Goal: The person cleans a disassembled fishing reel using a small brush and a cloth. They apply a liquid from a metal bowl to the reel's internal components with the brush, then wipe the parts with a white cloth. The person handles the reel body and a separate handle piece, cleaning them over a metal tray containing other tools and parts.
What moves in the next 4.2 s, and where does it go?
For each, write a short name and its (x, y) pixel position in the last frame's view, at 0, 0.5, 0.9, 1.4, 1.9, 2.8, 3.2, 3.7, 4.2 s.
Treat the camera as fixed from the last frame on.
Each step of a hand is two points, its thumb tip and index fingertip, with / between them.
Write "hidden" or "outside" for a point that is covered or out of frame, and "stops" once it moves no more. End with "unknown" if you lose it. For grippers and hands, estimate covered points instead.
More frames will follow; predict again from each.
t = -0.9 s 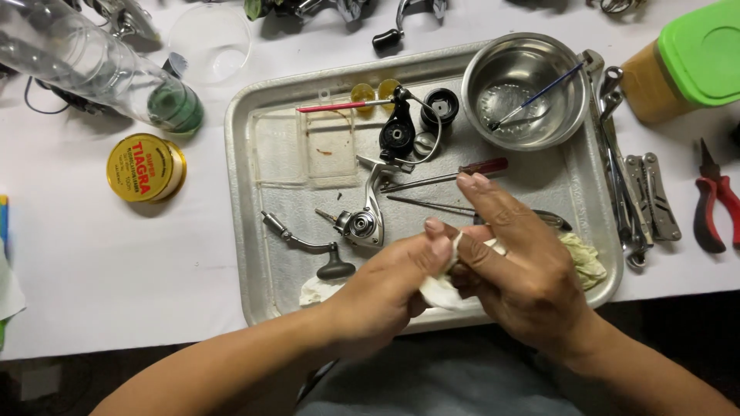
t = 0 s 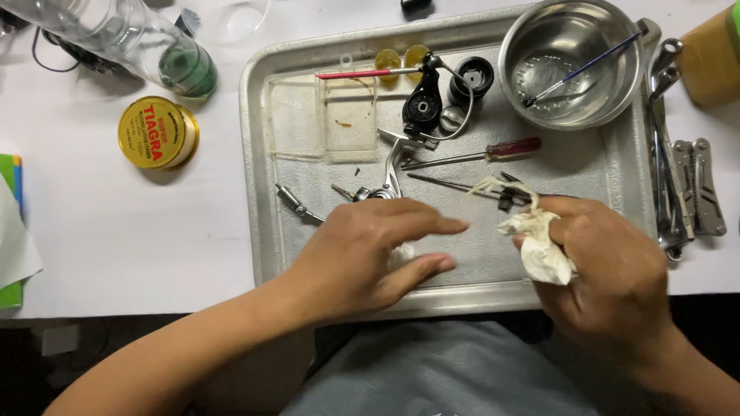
stringy white cloth: (541, 245) (531, 222) stops
crumpled white tissue: (401, 253) (396, 254) (451, 200) (428, 226) (546, 199) (434, 227) (426, 207) (465, 214) (499, 270)
left hand: (453, 263)/(465, 226) (381, 277)/(373, 274) (434, 222)/(476, 206) (453, 214)/(487, 267) (444, 216)/(479, 196) (428, 174)/(482, 167) (424, 151)/(480, 128) (462, 216)/(479, 195) (126, 220)/(185, 241)
right hand: (524, 243)/(537, 237) (576, 247)/(577, 228) (464, 206)/(444, 169) (439, 236)/(437, 207) (527, 206)/(527, 190) (510, 300)/(501, 272) (431, 265)/(423, 211) (467, 222)/(476, 221) (533, 271)/(512, 265)

